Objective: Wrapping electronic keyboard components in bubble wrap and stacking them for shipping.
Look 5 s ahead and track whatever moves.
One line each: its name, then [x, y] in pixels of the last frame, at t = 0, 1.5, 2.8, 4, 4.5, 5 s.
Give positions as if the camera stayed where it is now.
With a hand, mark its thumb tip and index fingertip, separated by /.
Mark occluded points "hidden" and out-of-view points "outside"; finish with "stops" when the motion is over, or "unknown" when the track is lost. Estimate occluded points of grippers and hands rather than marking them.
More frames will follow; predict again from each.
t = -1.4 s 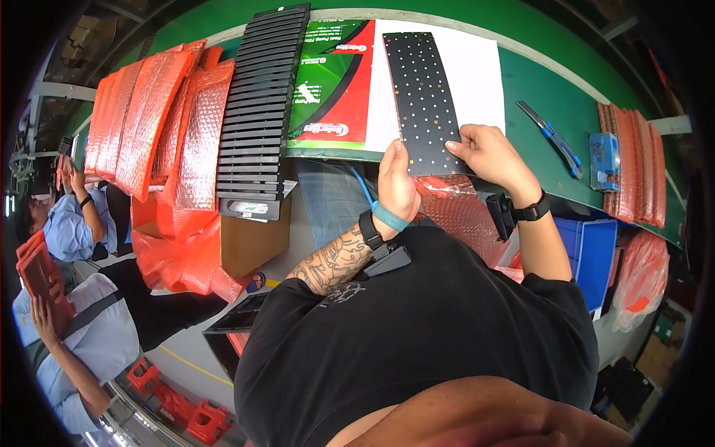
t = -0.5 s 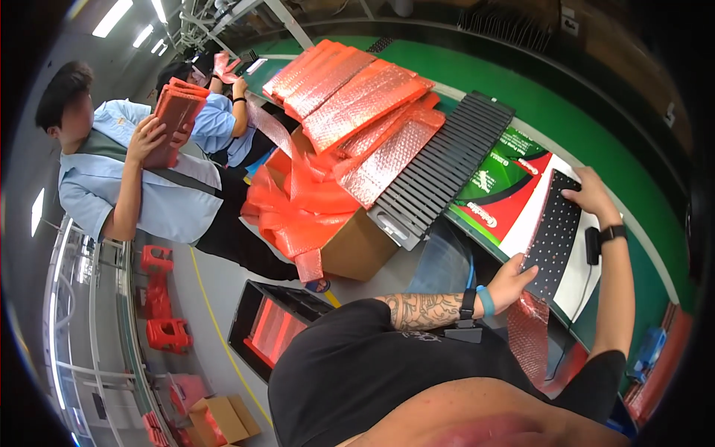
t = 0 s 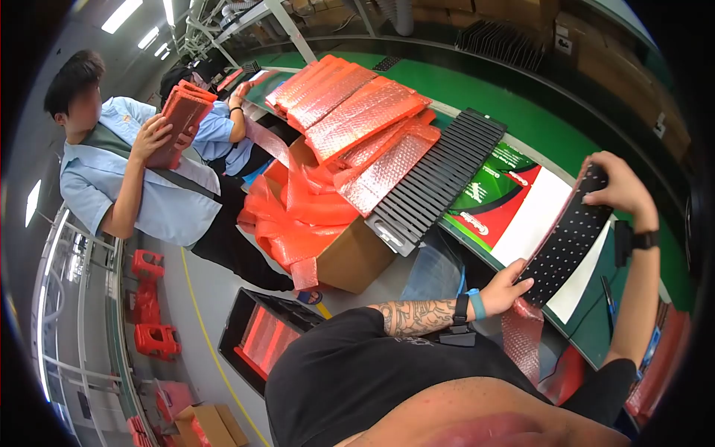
stack of black circuit boards in red bubble wrap: [566, 237] [556, 250] [554, 248] [562, 241] [560, 235] [559, 245]
left hand: [532, 281]/[536, 269] [533, 256]/[555, 268] [532, 263]/[540, 265] [558, 155]/[556, 175] [557, 163]/[557, 175] [556, 162]/[556, 156]
right hand: [595, 206]/[590, 172] [545, 297]/[549, 272] [540, 294]/[552, 277] [567, 296]/[575, 288] [571, 296]/[578, 288] [565, 295]/[571, 302]

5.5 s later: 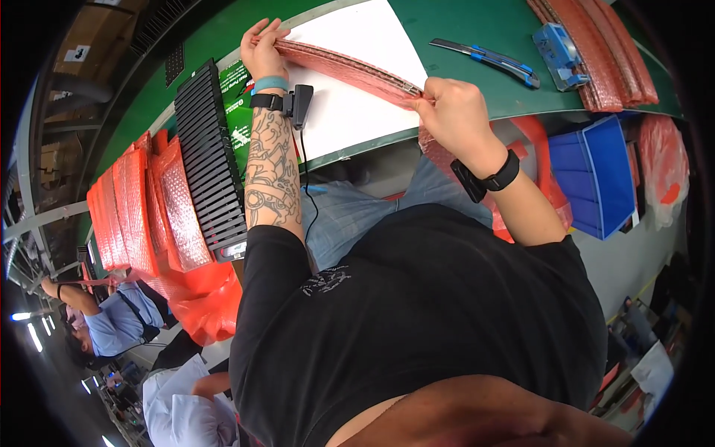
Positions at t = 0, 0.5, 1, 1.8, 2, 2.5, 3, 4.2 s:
stack of black circuit boards in red bubble wrap: [350, 70] [332, 71] [341, 96] [333, 86] [320, 90] [334, 107] [333, 95] [332, 101]
black perforated circuit board: [174, 64] [174, 64] [174, 64] [174, 64] [174, 64] [244, 16] outside [354, 90]
left hand: [274, 30]/[266, 21] [257, 35]/[249, 32] [361, 136]/[388, 131] [352, 115]/[360, 106] [343, 120]/[347, 113] [343, 135]/[349, 127] [328, 138]/[344, 131] [324, 146]/[337, 127]
right hand: [413, 99]/[432, 103] [401, 93]/[423, 100] [399, 131]/[398, 145] [416, 125]/[428, 130] [308, 38]/[328, 39] [223, 28]/[239, 15] outside [342, 93]/[348, 60]

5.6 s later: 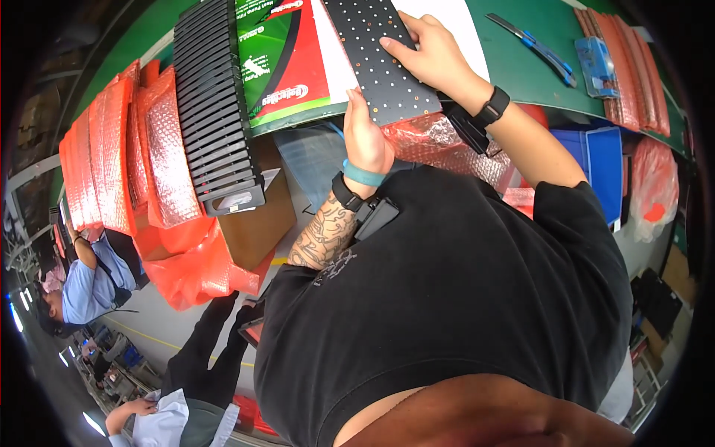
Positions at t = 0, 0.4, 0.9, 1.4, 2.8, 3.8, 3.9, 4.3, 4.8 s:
stack of black circuit boards in red bubble wrap: [374, 54] [376, 46] [385, 44] outside [404, 21] [404, 15] [407, 16] [397, 23] [422, 19]
blue and black utility knife: [536, 48] [536, 48] [536, 48] [536, 48] [536, 48] [536, 48] [536, 48] [527, 41] [565, 39]
left hand: [349, 88]/[373, 70] [375, 83]/[382, 68] [384, 88]/[389, 74] [394, 4]/outside [394, 54]/[421, 55] [425, 59]/[412, 48] [424, 61]/[416, 52] [395, 69]/[388, 58] [425, 56]/[410, 43]
right hand: [386, 42]/[391, 17] [385, 27]/outside outside unknown

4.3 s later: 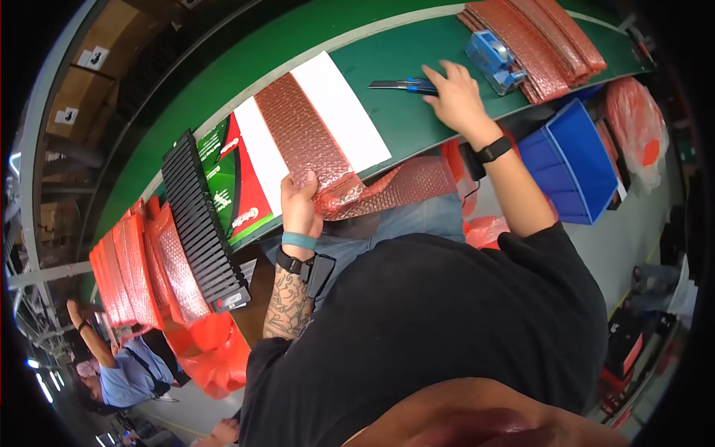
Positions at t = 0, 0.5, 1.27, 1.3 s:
stack of black circuit boards in red bubble wrap: [304, 134] [319, 122] [329, 136] [328, 139]
blue and black utility knife: [413, 86] [435, 62] [454, 89] [454, 89]
left hand: [314, 173]/[309, 164] [330, 153]/[321, 145] [223, 302]/[228, 307] [223, 299]/[228, 299]
right hand: [428, 88]/[429, 70] [421, 94]/[421, 73] [357, 161]/[336, 146] [357, 158]/[338, 143]

